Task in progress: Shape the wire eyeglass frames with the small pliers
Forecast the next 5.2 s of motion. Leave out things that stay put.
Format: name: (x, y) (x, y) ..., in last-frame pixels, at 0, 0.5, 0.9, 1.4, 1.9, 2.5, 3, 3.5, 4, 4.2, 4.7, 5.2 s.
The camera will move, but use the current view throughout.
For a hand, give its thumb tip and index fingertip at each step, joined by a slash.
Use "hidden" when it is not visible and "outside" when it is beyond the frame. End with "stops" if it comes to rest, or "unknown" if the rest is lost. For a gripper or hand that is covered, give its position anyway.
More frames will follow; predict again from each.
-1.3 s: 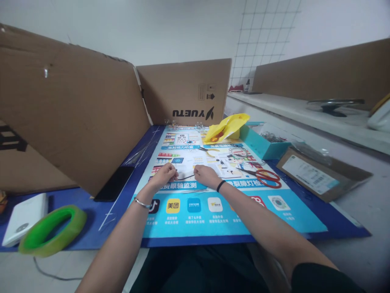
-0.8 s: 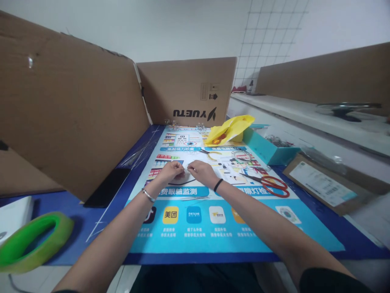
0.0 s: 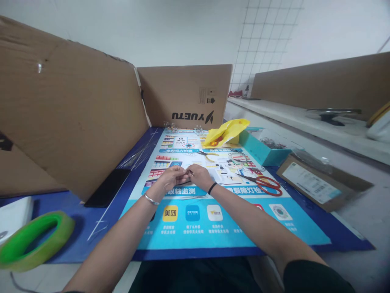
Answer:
left hand: (187, 172)/(183, 172) (186, 175)/(182, 174) (187, 179)/(183, 178) (182, 175)/(184, 177) (183, 174)/(185, 177) (184, 175)/(186, 178) (184, 181)/(186, 183) (184, 184)/(185, 186) (180, 178)/(182, 180) (181, 175)/(183, 176) stops
right hand: (189, 173)/(186, 172) (184, 181)/(183, 172) (183, 185)/(183, 178) (188, 174)/(187, 177) (190, 175)/(189, 178) (189, 175)/(189, 179) (189, 180)/(187, 182) (190, 183)/(190, 184) (190, 178)/(186, 178) (187, 174)/(185, 171) (188, 174)/(187, 173) (187, 174)/(186, 175)

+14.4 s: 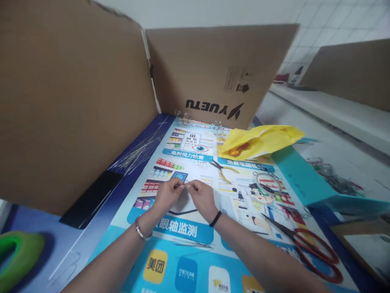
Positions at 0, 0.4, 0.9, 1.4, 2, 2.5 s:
right hand: (189, 184)/(187, 189) (188, 182)/(186, 186) (187, 185)/(187, 191) (187, 187)/(190, 197) (186, 190)/(185, 196) (189, 189)/(186, 195)

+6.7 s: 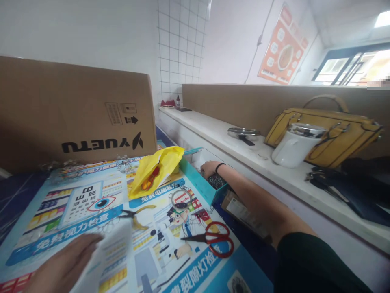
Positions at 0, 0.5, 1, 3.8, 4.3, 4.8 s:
right hand: (204, 182)/(203, 174) (207, 172)/(202, 167) (204, 165)/(201, 165) unknown

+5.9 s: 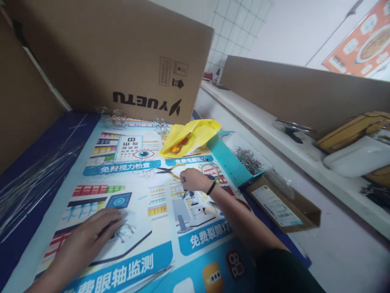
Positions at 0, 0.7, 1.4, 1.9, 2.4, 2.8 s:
right hand: (187, 184)/(184, 184) (204, 170)/(197, 165) (172, 201)/(173, 199) (208, 171)/(205, 173) (213, 162)/(208, 162) (210, 158)/(208, 159)

